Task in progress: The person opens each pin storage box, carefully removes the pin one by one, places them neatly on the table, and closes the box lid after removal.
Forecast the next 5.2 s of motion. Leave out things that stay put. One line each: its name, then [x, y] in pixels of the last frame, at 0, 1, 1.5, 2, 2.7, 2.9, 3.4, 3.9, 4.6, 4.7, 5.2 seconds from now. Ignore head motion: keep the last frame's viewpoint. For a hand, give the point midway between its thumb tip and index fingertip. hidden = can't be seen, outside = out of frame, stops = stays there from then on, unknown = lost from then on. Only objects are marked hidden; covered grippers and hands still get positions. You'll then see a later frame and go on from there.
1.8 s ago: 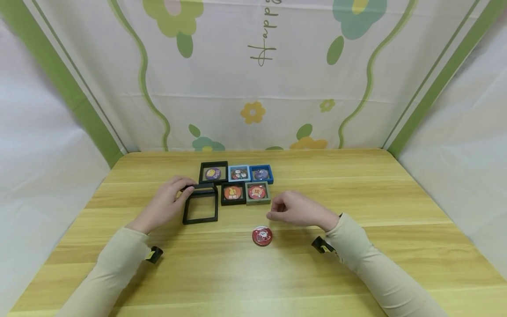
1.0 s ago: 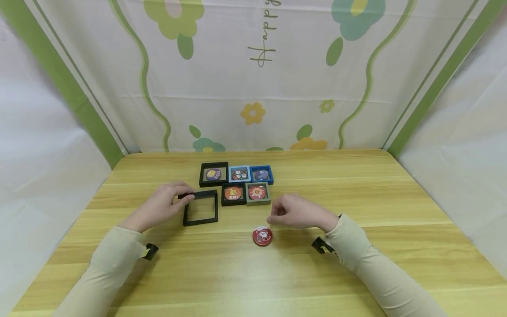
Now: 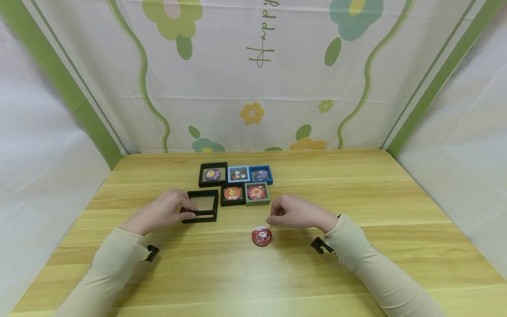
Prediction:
left hand: [194, 217] [192, 221] [193, 221] [193, 223] [203, 185] [205, 171] [213, 169] [215, 172] [214, 170] [213, 169] [209, 166]
right hand: [271, 225] [271, 226] [270, 227] [269, 227] [268, 210] stops

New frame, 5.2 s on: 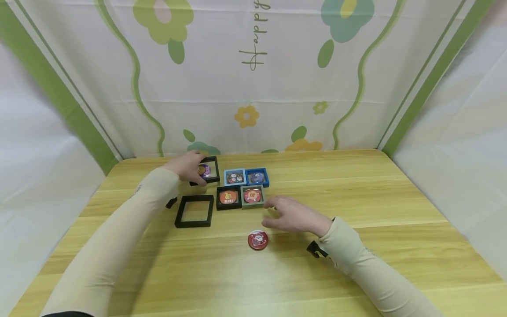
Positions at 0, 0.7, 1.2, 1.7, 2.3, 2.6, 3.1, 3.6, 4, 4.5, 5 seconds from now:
black hinged display box with clear window: [204, 170] [214, 168] [229, 174] [240, 180] [247, 184] [249, 186] stops
round purple pin with yellow character: [204, 171] [211, 168] [225, 176] [236, 180] [243, 186] [244, 188] stops
left hand: [205, 169] [213, 167] [228, 174] [240, 179] [247, 184] [248, 186] [247, 192] [246, 192] [247, 190] stops
right hand: [263, 216] [263, 215] [262, 213] [263, 209] [262, 196] [261, 189] [258, 191] [258, 189] stops

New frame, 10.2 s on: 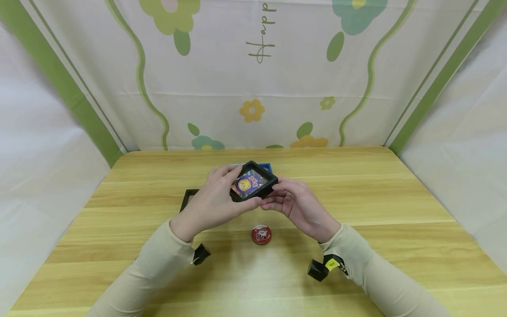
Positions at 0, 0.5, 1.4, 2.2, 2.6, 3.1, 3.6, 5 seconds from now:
left hand: [252, 183] [253, 184] [254, 183] [248, 170] [243, 165] [242, 164] [241, 163] [231, 159]
right hand: [268, 188] [266, 191] [265, 189] [265, 192] [264, 193] [264, 195] stops

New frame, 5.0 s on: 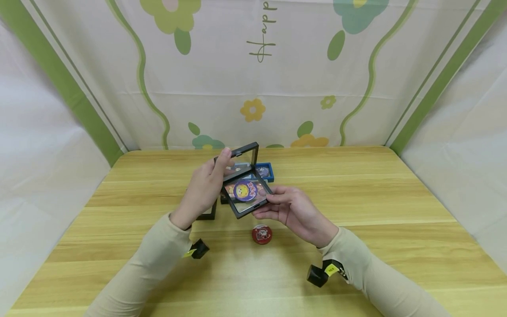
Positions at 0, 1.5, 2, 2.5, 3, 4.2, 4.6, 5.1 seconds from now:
black hinged display box with clear window: [245, 182] [243, 184] [247, 186] [253, 192] stops
round purple pin with yellow character: [246, 191] [243, 195] [248, 196] [254, 204] [255, 204] stops
left hand: [232, 158] [231, 165] [237, 168] [244, 173] stops
right hand: [262, 196] [269, 188] [265, 193] [261, 201] [260, 204] [257, 210] [260, 208] [262, 211]

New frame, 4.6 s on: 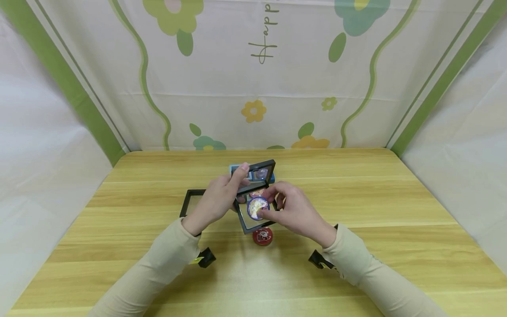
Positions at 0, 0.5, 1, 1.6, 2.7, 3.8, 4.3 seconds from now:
black hinged display box with clear window: [257, 195] [254, 194] [250, 190] [244, 184] [242, 183] [243, 184] [237, 178]
round purple pin with yellow character: [258, 208] [258, 207] [261, 202] [269, 202] [285, 222] [284, 227] [284, 227]
left hand: [248, 174] [246, 176] [243, 172] [236, 168] [233, 165] [234, 166] [229, 162]
right hand: [261, 209] [262, 211] [263, 208] [271, 208] [287, 224] [285, 222] [291, 213]

